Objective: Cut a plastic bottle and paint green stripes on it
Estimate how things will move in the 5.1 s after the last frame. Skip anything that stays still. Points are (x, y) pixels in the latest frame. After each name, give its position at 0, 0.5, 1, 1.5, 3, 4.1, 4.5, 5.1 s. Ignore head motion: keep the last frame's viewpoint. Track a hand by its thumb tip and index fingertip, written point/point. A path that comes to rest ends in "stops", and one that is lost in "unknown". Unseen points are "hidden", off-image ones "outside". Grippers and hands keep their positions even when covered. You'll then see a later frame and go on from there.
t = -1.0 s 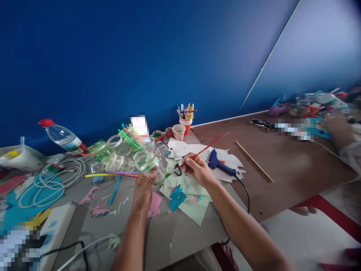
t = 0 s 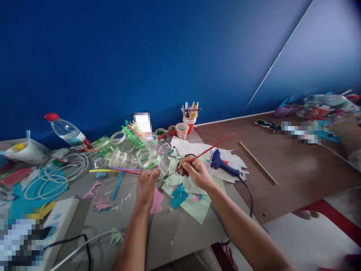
red-handled paintbrush: (200, 155) (200, 156) (205, 151) (203, 152) (207, 154) (209, 151) stops
clear bottle section with green rims: (155, 167) (155, 167) (156, 166) (154, 167) (161, 169) (166, 173) (167, 179) (166, 176)
right hand: (184, 161)/(182, 167) (183, 161)/(182, 166) (191, 153)/(190, 159) (191, 153)/(190, 159) (194, 155)/(190, 159) (197, 151)/(194, 155) stops

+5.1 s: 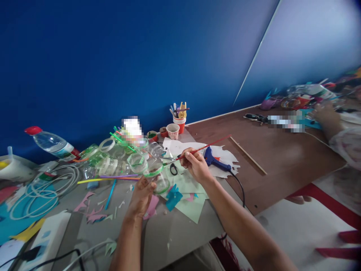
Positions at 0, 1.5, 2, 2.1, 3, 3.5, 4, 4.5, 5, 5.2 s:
red-handled paintbrush: (198, 150) (196, 160) (193, 163) (194, 161) (205, 154) (206, 165) (205, 185) (204, 198) (200, 149) (202, 148)
clear bottle section with green rims: (157, 179) (149, 173) (149, 173) (149, 173) (155, 172) (156, 173) (154, 172) (151, 173) (152, 172) (159, 175)
left hand: (156, 182)/(156, 174) (154, 175)/(143, 173) (154, 176)/(143, 174) (154, 176)/(143, 174) (157, 183)/(156, 171) (158, 183)/(158, 171) (155, 183)/(154, 170) (151, 181)/(145, 170) (155, 178)/(148, 166) (157, 182)/(158, 169)
right hand: (186, 152)/(183, 156) (177, 161)/(175, 163) (172, 167)/(170, 169) (174, 164)/(172, 166) (181, 156)/(181, 162) (176, 166)/(174, 170) (170, 177)/(167, 182) (167, 186)/(163, 189) (193, 146)/(191, 151) (193, 147)/(191, 152)

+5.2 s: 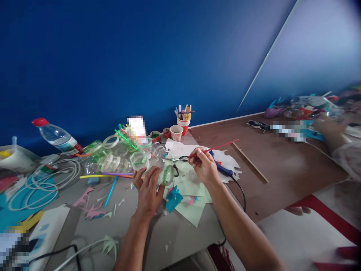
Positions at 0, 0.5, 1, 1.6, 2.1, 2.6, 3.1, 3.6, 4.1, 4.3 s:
left hand: (159, 182)/(161, 169) (160, 184)/(166, 172) (162, 184)/(166, 174) (162, 185)/(167, 174) (163, 185)/(166, 174) (163, 180)/(155, 169) (157, 176)/(155, 168) (160, 179)/(160, 171) (154, 180)/(159, 171) (156, 179)/(158, 168)
right hand: (197, 149)/(195, 154) (194, 153)/(192, 159) (196, 151)/(194, 156) (199, 150)/(197, 156) (199, 149)/(197, 155) (197, 149)/(195, 154) (192, 154)/(188, 157) (191, 154)/(188, 157) (194, 151)/(191, 154) (196, 149)/(191, 148)

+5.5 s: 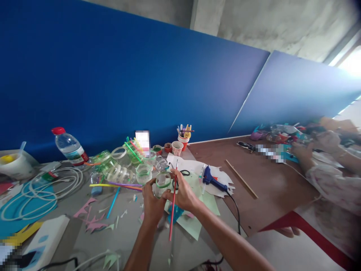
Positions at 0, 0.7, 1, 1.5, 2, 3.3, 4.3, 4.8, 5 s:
red-handled paintbrush: (174, 199) (170, 198) (173, 164) (156, 152) (154, 155) (161, 152) (155, 194) (149, 190) (148, 189)
clear bottle section with green rims: (163, 184) (163, 185) (165, 155) (152, 147) (149, 149) (151, 156) stops
left hand: (165, 191)/(157, 179) (162, 193)/(155, 181) (160, 187)/(146, 178) (149, 184)/(138, 180) (150, 185)/(140, 180) (150, 185)/(140, 180) (144, 185)/(136, 180) stops
right hand: (166, 193)/(170, 172) (162, 192)/(167, 169) (161, 160)/(169, 143) (149, 150)/(157, 136) (147, 152)/(154, 138) (154, 148)/(162, 135) (146, 176)/(139, 174) (144, 175)/(139, 175) (143, 176)/(138, 174)

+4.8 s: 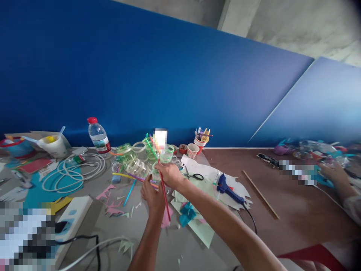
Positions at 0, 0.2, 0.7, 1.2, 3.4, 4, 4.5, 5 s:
red-handled paintbrush: (164, 187) (163, 185) (183, 183) (211, 199) (215, 172) (219, 173) (228, 189) (227, 196)
clear bottle section with pale rim: (157, 172) (156, 170) (170, 173) (184, 186) (180, 186) (179, 186) (173, 180) (171, 179)
left hand: (159, 180)/(151, 175) (158, 180)/(152, 175) (165, 180)/(157, 174) (182, 188)/(181, 177) (179, 186)/(177, 180) (178, 185)/(175, 179) (177, 183)/(169, 179) (176, 183)/(166, 177)
right hand: (160, 171)/(155, 170) (159, 172)/(154, 169) (176, 165)/(169, 163) (193, 175)/(188, 177) (205, 169)/(203, 174) (207, 169)/(204, 173) (202, 179)/(199, 183) (195, 185)/(193, 189)

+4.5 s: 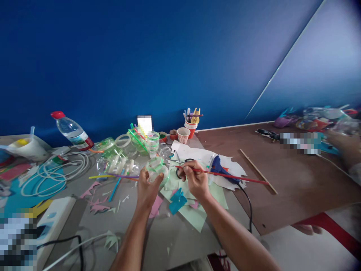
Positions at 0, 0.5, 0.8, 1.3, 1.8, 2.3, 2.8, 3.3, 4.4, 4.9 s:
red-handled paintbrush: (214, 173) (213, 181) (212, 172) (211, 169) (207, 173) (211, 168) (213, 157) (175, 120) (165, 124) (164, 122)
right hand: (185, 166)/(183, 171) (178, 173)/(176, 177) (184, 165)/(182, 169) (185, 164)/(183, 170) (180, 170)/(178, 175) (187, 162)/(185, 167) (192, 149)/(190, 155) (167, 125)/(166, 128) (161, 127)/(159, 129) (161, 127)/(160, 129)

